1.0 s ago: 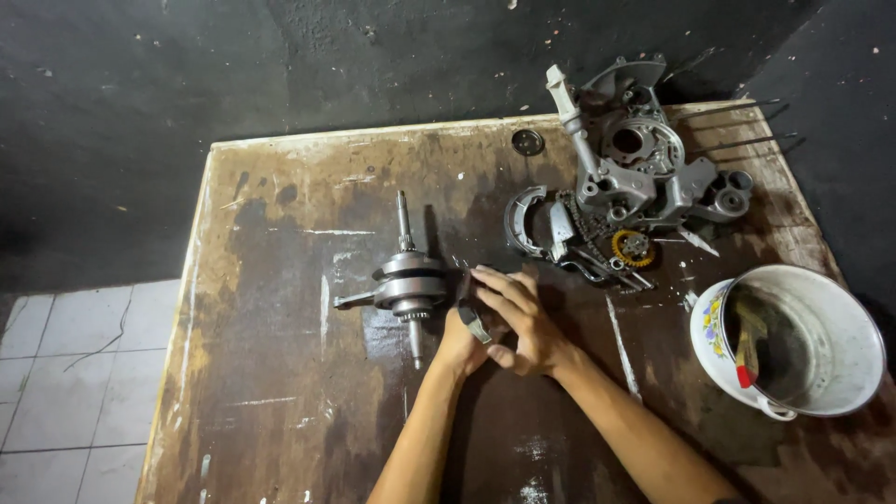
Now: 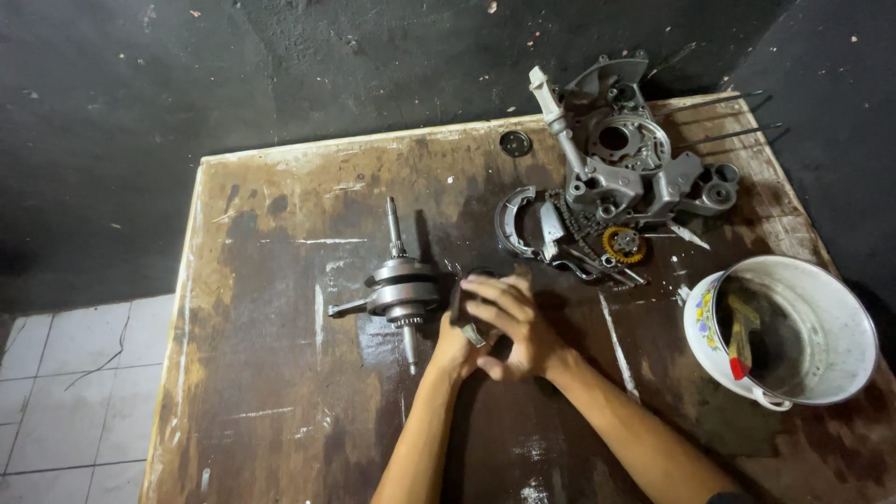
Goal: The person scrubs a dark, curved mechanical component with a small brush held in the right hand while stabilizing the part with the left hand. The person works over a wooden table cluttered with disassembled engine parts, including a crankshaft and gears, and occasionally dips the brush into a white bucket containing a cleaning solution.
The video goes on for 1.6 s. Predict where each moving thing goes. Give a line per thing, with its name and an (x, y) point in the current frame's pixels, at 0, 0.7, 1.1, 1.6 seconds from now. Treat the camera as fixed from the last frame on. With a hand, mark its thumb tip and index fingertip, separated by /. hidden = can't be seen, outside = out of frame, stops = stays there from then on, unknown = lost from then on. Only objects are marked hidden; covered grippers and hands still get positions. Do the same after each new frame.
right hand: (479, 364)/(468, 306) (476, 342)/(467, 309) (474, 336)/(471, 310) (475, 342)/(467, 328)

